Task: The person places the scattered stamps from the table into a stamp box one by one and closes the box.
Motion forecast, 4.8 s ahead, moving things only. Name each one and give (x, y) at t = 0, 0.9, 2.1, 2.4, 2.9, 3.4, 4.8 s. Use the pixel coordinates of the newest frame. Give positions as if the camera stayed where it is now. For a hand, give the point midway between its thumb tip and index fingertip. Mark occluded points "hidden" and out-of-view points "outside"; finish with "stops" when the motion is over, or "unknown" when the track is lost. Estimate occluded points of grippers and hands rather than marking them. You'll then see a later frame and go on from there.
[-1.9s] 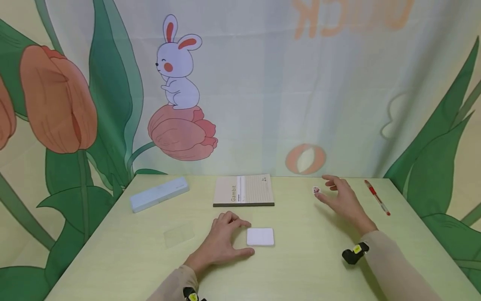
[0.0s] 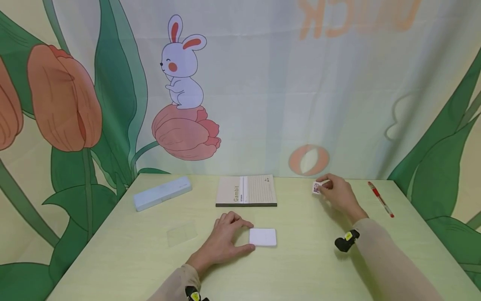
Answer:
white stamp with red picture: (316, 188) (285, 198) (259, 235) stops
right hand: (311, 182) (282, 192) (258, 225) (257, 226) (258, 220) (273, 198) (347, 179)

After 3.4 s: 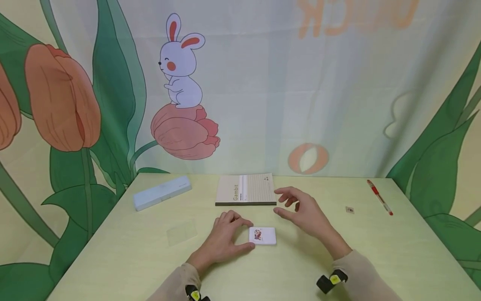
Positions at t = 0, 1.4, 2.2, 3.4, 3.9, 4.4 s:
right hand: (272, 197) (347, 178) (342, 194) (336, 203) (336, 203) (337, 198)

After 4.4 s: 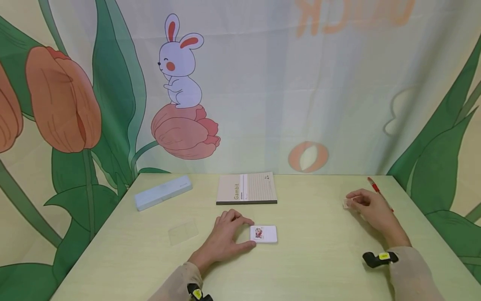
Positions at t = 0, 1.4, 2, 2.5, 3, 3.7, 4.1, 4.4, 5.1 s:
small tan stamp: (346, 204) (294, 202) (272, 228) (271, 231) stops
left hand: (253, 227) (254, 227) (253, 227) (254, 227) (254, 227) (254, 227) (254, 227) (253, 226) (205, 207)
right hand: (338, 196) (288, 198) (272, 219) (269, 224) (269, 223) (271, 225) (272, 229) stops

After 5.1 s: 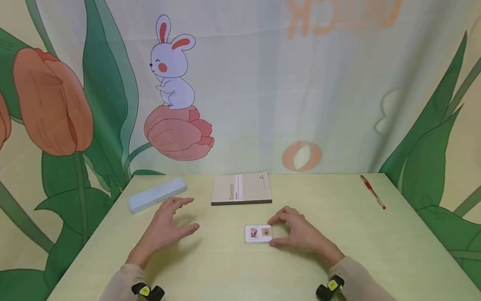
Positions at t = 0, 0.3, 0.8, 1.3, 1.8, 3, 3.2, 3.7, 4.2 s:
clear plastic box lid: (178, 233) (178, 233) (178, 233) (178, 233) (185, 227) (256, 227) (257, 230) stops
left hand: (200, 208) (183, 219) (181, 228) (180, 230) (187, 222) (249, 220) (252, 223) stops

